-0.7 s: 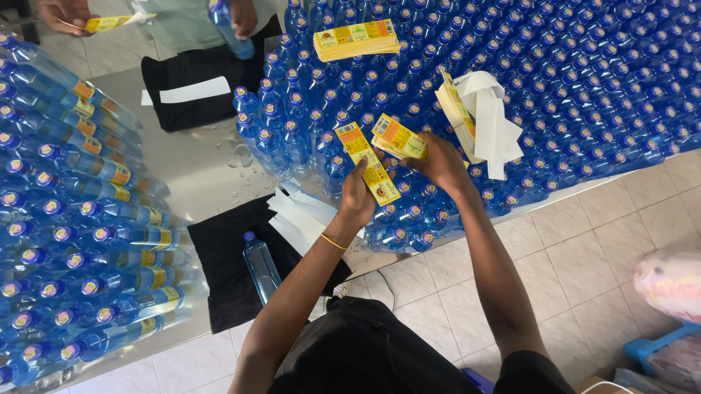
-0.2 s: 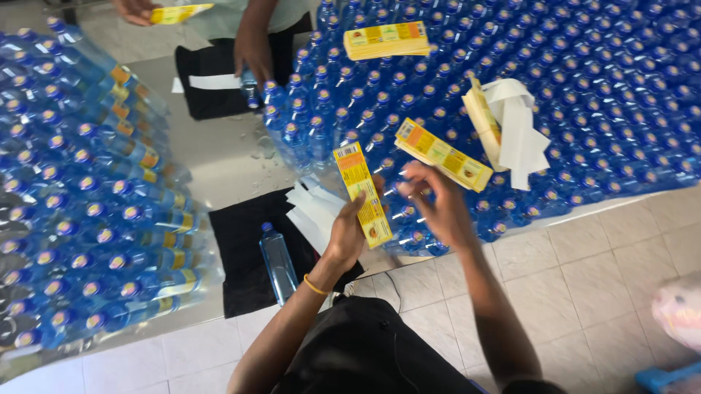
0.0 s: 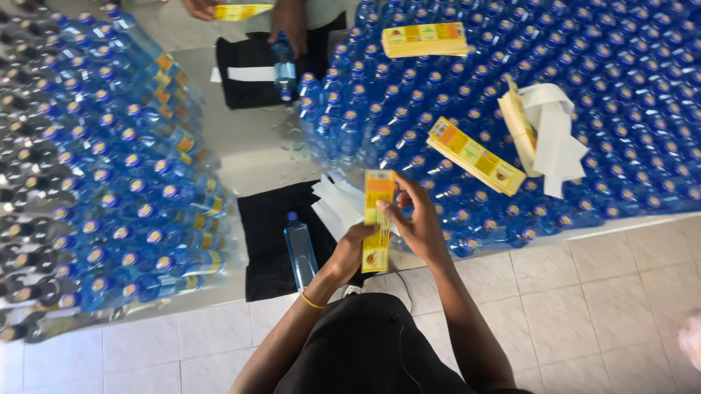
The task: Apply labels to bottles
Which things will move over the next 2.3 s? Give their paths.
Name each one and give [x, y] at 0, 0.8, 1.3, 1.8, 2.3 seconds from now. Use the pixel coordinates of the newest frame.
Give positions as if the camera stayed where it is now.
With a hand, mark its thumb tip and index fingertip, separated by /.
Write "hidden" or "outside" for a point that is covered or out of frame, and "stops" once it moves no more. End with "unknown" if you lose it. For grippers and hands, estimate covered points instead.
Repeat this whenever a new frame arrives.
yellow label with white backing: [378, 221] [305, 248] [299, 257] [315, 276] [318, 271]
left hand: [376, 227]/[387, 223] [291, 241]/[294, 236] [293, 254]/[293, 242] [306, 254]/[311, 248] [318, 256]/[320, 247]
right hand: [383, 203]/[396, 174] [295, 258]/[299, 227] [293, 262]/[291, 237] [316, 244]/[305, 235] [325, 247]/[321, 246]

